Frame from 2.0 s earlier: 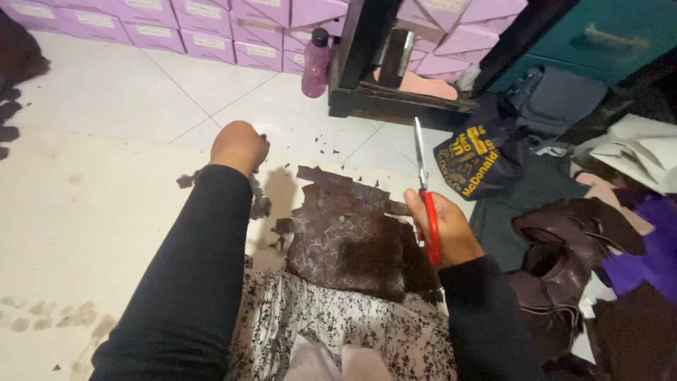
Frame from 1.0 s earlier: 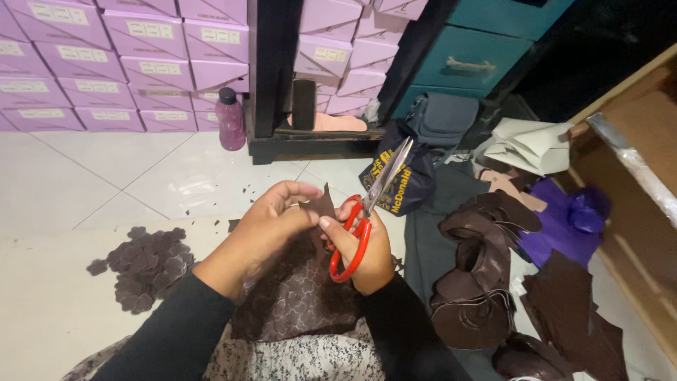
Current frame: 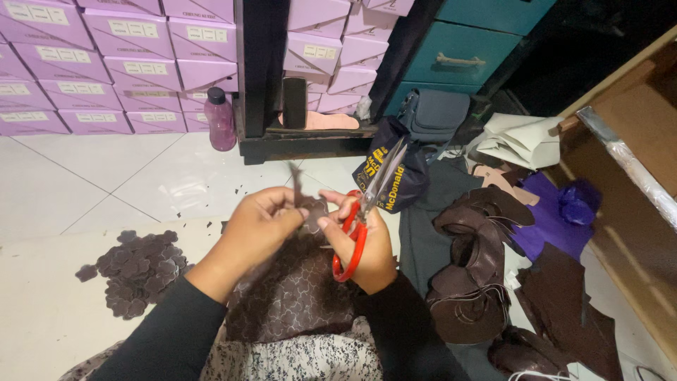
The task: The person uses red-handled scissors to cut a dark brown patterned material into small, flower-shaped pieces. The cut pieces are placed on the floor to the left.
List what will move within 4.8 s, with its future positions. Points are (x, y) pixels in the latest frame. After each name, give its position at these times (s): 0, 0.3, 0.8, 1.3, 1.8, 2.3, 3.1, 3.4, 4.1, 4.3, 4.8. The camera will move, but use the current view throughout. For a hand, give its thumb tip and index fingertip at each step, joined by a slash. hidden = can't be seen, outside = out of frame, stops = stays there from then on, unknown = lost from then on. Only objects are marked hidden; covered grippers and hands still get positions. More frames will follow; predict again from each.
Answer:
red-handled scissors: (363, 207) (347, 207) (306, 224) (308, 222) (311, 221) (311, 222) (317, 209) (308, 207) (305, 199) (304, 194) (305, 192)
small brown leather piece with flower outline: (310, 212) (291, 184) (275, 180) (278, 181) (281, 179) (279, 178) (285, 165) (276, 159) (272, 150) (273, 148) (284, 152)
left hand: (304, 215)/(311, 206) (282, 189)/(280, 179) (276, 188)/(267, 177) (279, 189)/(278, 177) (281, 187)/(280, 176) (282, 181)/(281, 171) (292, 167)/(289, 162) (282, 159)/(277, 155) (283, 152)/(280, 146) (285, 150)/(282, 141) (290, 151)/(289, 149)
right hand: (325, 225)/(342, 216) (319, 220)/(327, 224) (294, 236)/(294, 248) (302, 235)/(299, 250) (305, 231)/(305, 254) (304, 232)/(311, 257) (310, 217)/(316, 243) (300, 216)/(306, 241) (296, 204)/(298, 230) (293, 197)/(294, 223) (293, 194)/(286, 218)

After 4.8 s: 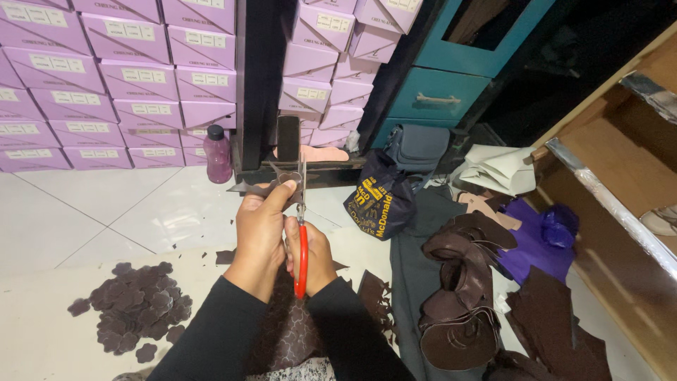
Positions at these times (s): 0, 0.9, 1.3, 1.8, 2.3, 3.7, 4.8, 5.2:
small brown leather piece with flower outline: (284, 184) (260, 181) (265, 180) (267, 184) (266, 183) (265, 181) (263, 183) (262, 176)
left hand: (289, 183)/(288, 181) (268, 179)/(263, 175) (276, 181)/(272, 173) (278, 182)/(272, 180) (280, 187)/(278, 179) (278, 184)/(273, 176) (276, 187)/(273, 180) (271, 184)/(273, 181)
right hand: (291, 221)/(285, 243) (288, 226)/(294, 254) (287, 230)/(288, 253) (286, 230)/(289, 254) (289, 231)/(293, 255) (286, 232)/(289, 256) (289, 225)/(292, 248) (282, 235)/(284, 254)

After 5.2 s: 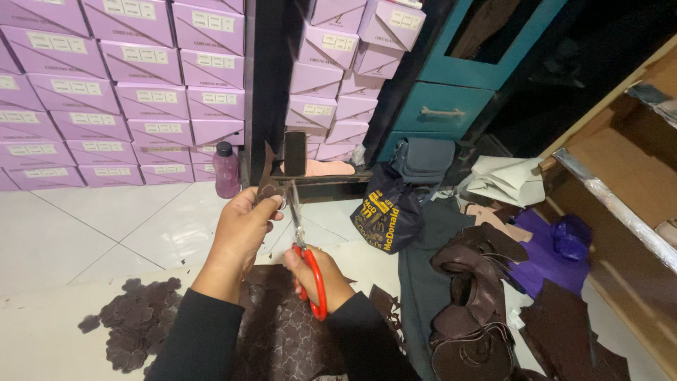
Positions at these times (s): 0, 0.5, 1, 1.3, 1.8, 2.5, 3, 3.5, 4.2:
small brown leather piece with flower outline: (270, 193) (280, 196) (276, 195) (267, 192) (284, 200) (286, 199) (285, 198) stops
left hand: (279, 200)/(281, 198) (287, 204)/(287, 203) (283, 202)/(283, 202) (271, 198)/(275, 201) (289, 206)/(287, 196) (292, 204)/(289, 197) (289, 202)/(285, 199) stops

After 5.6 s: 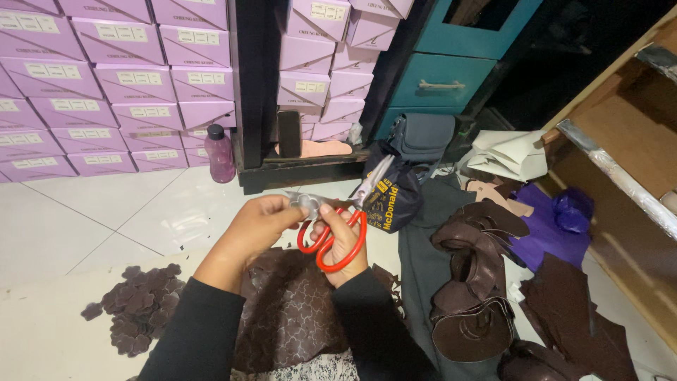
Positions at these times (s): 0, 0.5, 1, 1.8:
red-handled scissors: (352, 210) (291, 223) stops
small brown leather piece with flower outline: (308, 205) (266, 179) stops
left hand: (302, 211)/(303, 214) (264, 182)/(269, 185) stops
right hand: (325, 208)/(326, 214) (283, 229)/(279, 251) (287, 229)/(285, 255) (283, 230)/(290, 256)

